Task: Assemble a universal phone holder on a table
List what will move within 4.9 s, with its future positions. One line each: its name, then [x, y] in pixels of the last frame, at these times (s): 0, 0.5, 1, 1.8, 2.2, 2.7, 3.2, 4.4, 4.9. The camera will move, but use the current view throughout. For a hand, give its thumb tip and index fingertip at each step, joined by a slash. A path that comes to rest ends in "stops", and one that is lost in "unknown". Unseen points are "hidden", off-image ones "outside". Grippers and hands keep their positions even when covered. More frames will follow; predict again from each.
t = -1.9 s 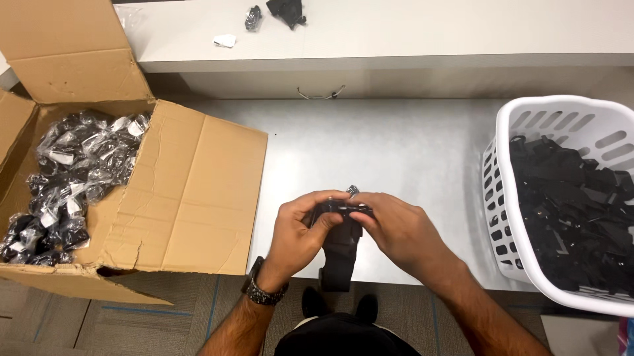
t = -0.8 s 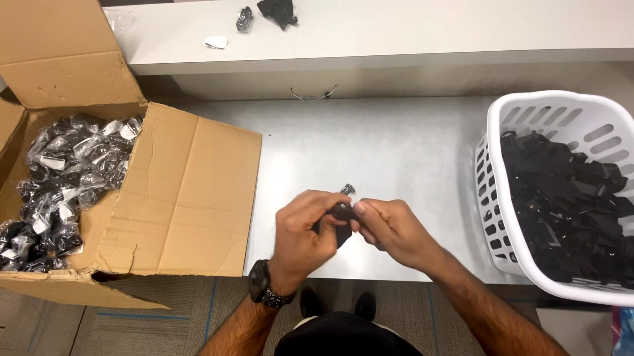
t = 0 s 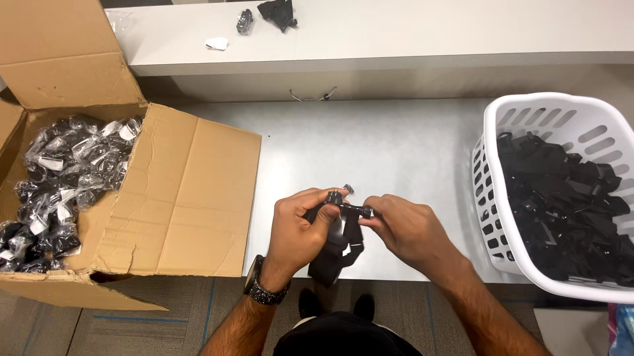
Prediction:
black head strap with mount: [335, 237] [334, 235] [339, 238] [352, 242] [363, 238] [386, 252] [383, 253] [331, 229] [326, 228]
left hand: [344, 203]/[348, 192] [341, 199]/[344, 186] [343, 205]/[345, 191] [359, 208]/[355, 201] [374, 212]/[368, 204] [396, 225]/[392, 215] [375, 221]/[382, 216] [332, 197]/[337, 197] [335, 236]/[326, 188]
right hand: [360, 219]/[362, 207] [363, 195]/[364, 226] [369, 198]/[358, 229] [371, 220]/[382, 229] [381, 196]/[391, 233] [400, 223]/[403, 239] [394, 231]/[392, 229] [351, 195]/[356, 226] [343, 212]/[342, 210]

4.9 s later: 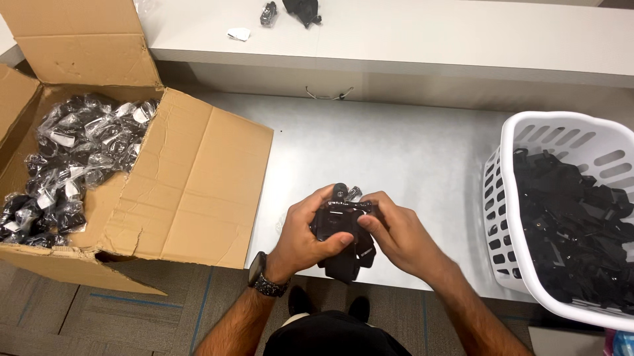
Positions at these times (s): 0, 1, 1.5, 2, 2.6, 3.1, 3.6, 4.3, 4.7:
black head strap with mount: [342, 227] [345, 235] [340, 238] [346, 237] [355, 235] [350, 225] stops
left hand: [353, 237]/[345, 187] [374, 252]/[352, 196] [370, 263]/[357, 199] [362, 250]/[363, 200] [354, 218]/[356, 198] [361, 236]/[349, 184] [367, 240]/[360, 185] [360, 232]/[356, 182] [365, 243]/[359, 185]
right hand: [360, 213]/[358, 210] [348, 233]/[343, 205] [340, 226]/[339, 218] [350, 220]/[349, 212] [352, 222]/[355, 209] [379, 200]/[362, 187] [380, 207]/[373, 201] [383, 198]/[374, 221] [381, 197]/[375, 225]

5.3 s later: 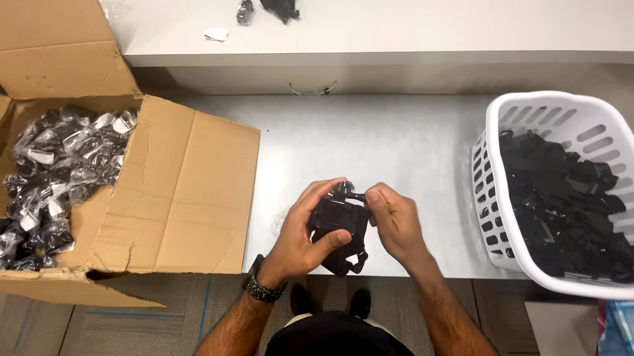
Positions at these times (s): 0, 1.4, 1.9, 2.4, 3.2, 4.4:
black head strap with mount: [339, 222] [325, 216] [370, 227] [362, 233] [343, 236] [329, 242]
left hand: [352, 234]/[343, 179] [337, 227]/[335, 176] [388, 226]/[374, 187] [390, 250]/[371, 192] [361, 249]/[347, 193] [332, 243]/[326, 236]
right hand: [372, 191]/[362, 210] [361, 193]/[353, 204] [393, 206]/[388, 190] [390, 198]/[390, 227] [370, 202]/[362, 230] [346, 204]/[347, 197]

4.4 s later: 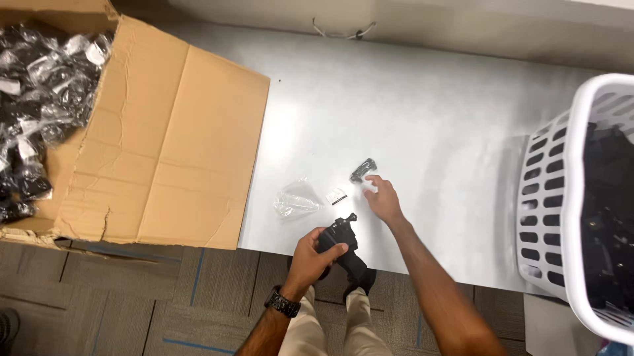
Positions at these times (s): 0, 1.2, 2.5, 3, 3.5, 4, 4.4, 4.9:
black head strap with mount: [342, 244] [353, 227] stops
black phone holder clamp: [363, 170] [388, 208] [409, 224] [400, 239] [389, 236] [388, 242] [382, 237] [390, 217]
small clear plastic wrapper: [363, 170] [388, 207] [409, 224] [401, 237] [390, 232] [389, 238] [382, 233] [388, 215]
left hand: [346, 248]/[339, 233] [380, 217]/[373, 184] [409, 237]/[411, 203] [400, 225]/[399, 216] [392, 230]/[397, 220] [401, 233]/[396, 236] [379, 217]/[375, 225] [370, 204]/[372, 208]
right hand: [365, 189]/[367, 179] [396, 222]/[393, 220] [428, 214]/[417, 216] [418, 215]/[411, 213] [419, 228]/[400, 218] [401, 236]/[397, 227] [396, 224]/[395, 222] [423, 207]/[417, 202]

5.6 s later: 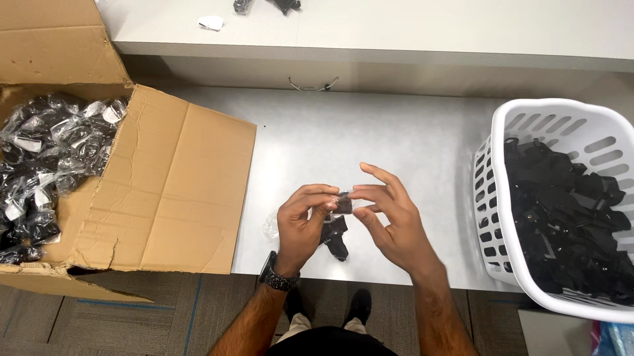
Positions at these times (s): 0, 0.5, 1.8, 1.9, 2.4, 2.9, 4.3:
black phone holder clamp: [341, 204] [339, 203] [347, 205] [346, 207] [345, 207] [362, 202] hidden
small clear plastic wrapper: [341, 202] [339, 201] [344, 209] [342, 212] [340, 210] [348, 208] [279, 229]
left hand: [333, 199]/[338, 198] [331, 196]/[335, 193] [325, 208]/[319, 200] [323, 208]/[318, 203] [318, 200]/[313, 208] [325, 209]/[320, 191] [328, 240]/[312, 228]
right hand: [356, 208]/[349, 198] [348, 214]/[355, 214] [366, 213]/[365, 198] [361, 216]/[360, 200] [358, 214]/[356, 204] [375, 215]/[378, 197] [509, 328]/[559, 286]

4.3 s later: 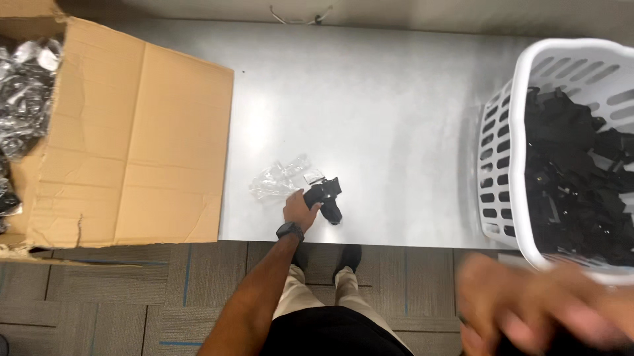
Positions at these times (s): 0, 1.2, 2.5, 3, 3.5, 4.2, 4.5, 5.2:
black head strap with mount: [324, 196] [328, 204] [335, 244] [328, 247] [326, 238] [312, 249] [299, 231] [350, 279]
black phone holder clamp: hidden [406, 202] [385, 213] [379, 210] [369, 214] [374, 215] [365, 221] [392, 212]
left hand: [320, 203]/[302, 189] [305, 199]/[313, 187] [319, 242]/[346, 215] [335, 259]/[338, 217] [339, 245]/[336, 225] [349, 251]/[339, 243] [332, 234]/[346, 241] [322, 259]/[357, 260]
right hand: [539, 349]/[632, 328] [367, 205]/[395, 187] [393, 197]/[371, 177] [379, 229]/[367, 175] [366, 233]/[357, 179] [374, 224]/[365, 172] [350, 226]/[351, 185] [366, 242]/[372, 182]

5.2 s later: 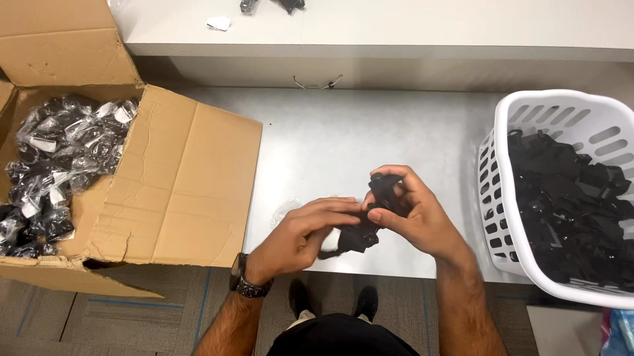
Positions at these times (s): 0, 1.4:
left hand: [336, 226]/[361, 221] [353, 227]/[357, 231]
right hand: [369, 216]/[372, 173] [378, 205]/[377, 164]

